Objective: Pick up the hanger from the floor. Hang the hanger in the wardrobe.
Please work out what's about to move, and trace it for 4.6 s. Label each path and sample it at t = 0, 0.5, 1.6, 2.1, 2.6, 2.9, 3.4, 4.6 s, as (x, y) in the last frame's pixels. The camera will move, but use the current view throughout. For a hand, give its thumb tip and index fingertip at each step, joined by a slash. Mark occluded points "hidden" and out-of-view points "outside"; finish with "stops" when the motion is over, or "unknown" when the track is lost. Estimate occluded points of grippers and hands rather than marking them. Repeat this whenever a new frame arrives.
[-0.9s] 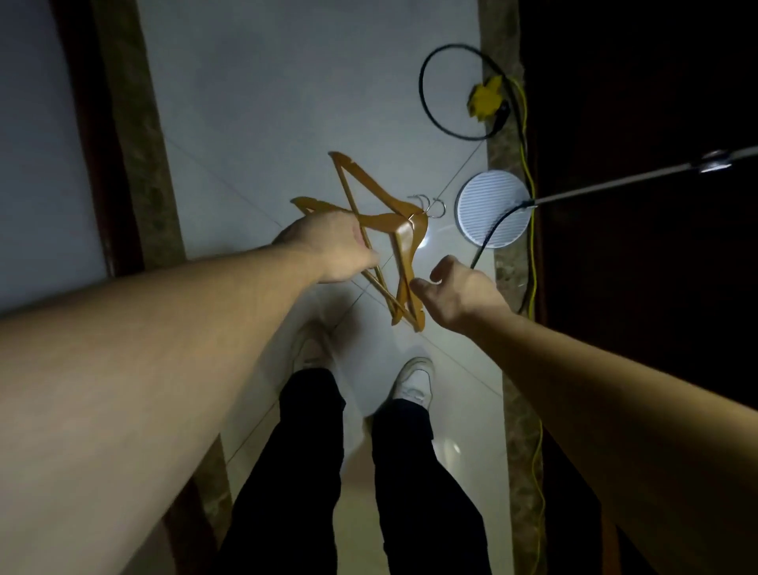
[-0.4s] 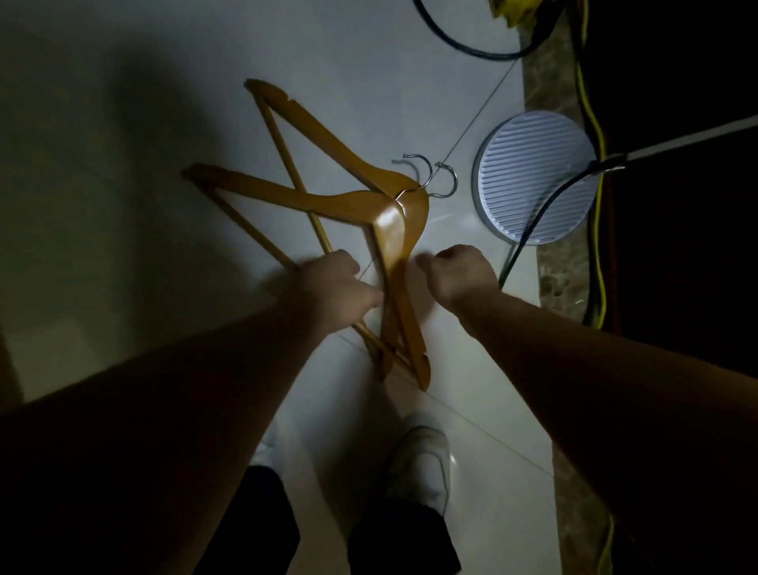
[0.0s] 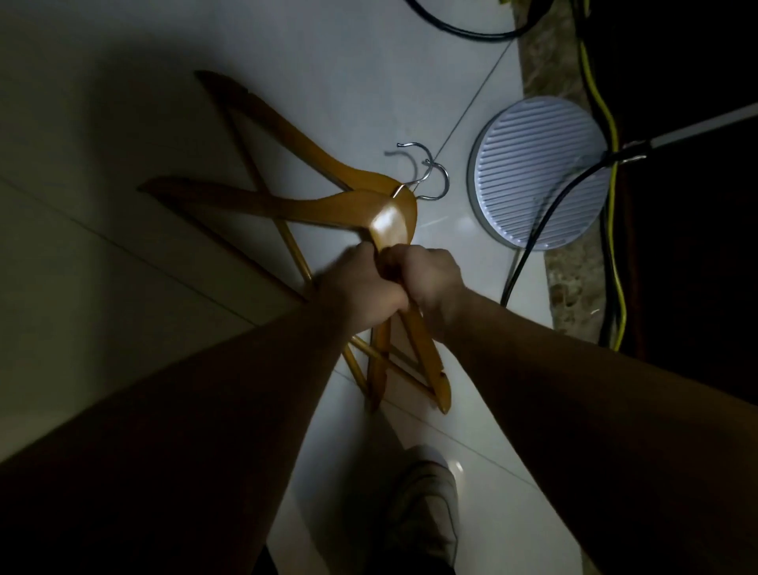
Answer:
pair of wooden hangers: (377, 221) (301, 217) hidden hidden hidden hidden hidden hidden
left hand: (409, 308)/(396, 269) (375, 345)/(363, 271) unknown
right hand: (382, 262)/(384, 273) (340, 323)/(353, 289) unknown

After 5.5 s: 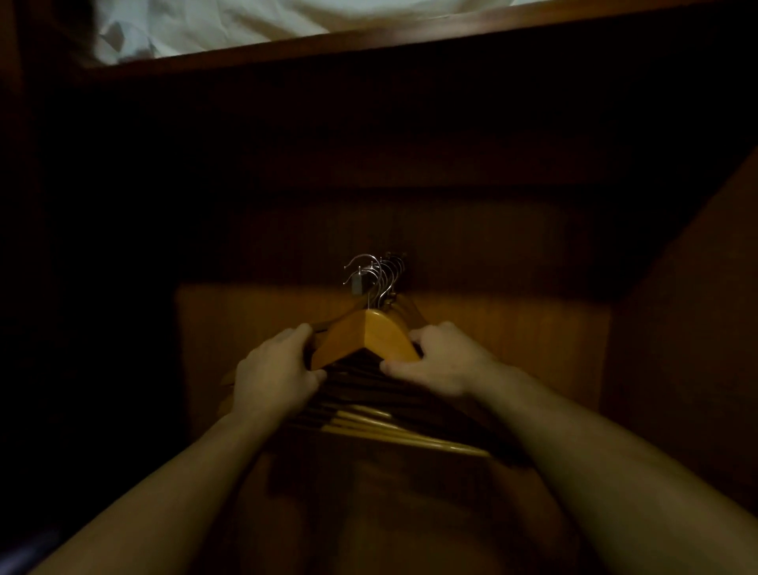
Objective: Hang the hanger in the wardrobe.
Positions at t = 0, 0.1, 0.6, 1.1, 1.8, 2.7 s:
pair of wooden hangers: (366, 333) (367, 334) (365, 348) (365, 335) (363, 343) (353, 347)
left hand: (327, 366)/(317, 339) (326, 368)/(317, 340) (328, 387)/(316, 368) (332, 371)/(319, 338) (327, 381)/(316, 350) (319, 391)/(294, 357)
right hand: (380, 364)/(400, 358) (382, 365)/(408, 359) (379, 380)/(399, 354) (380, 360)/(405, 357) (376, 379)/(409, 342) (387, 402)/(433, 361)

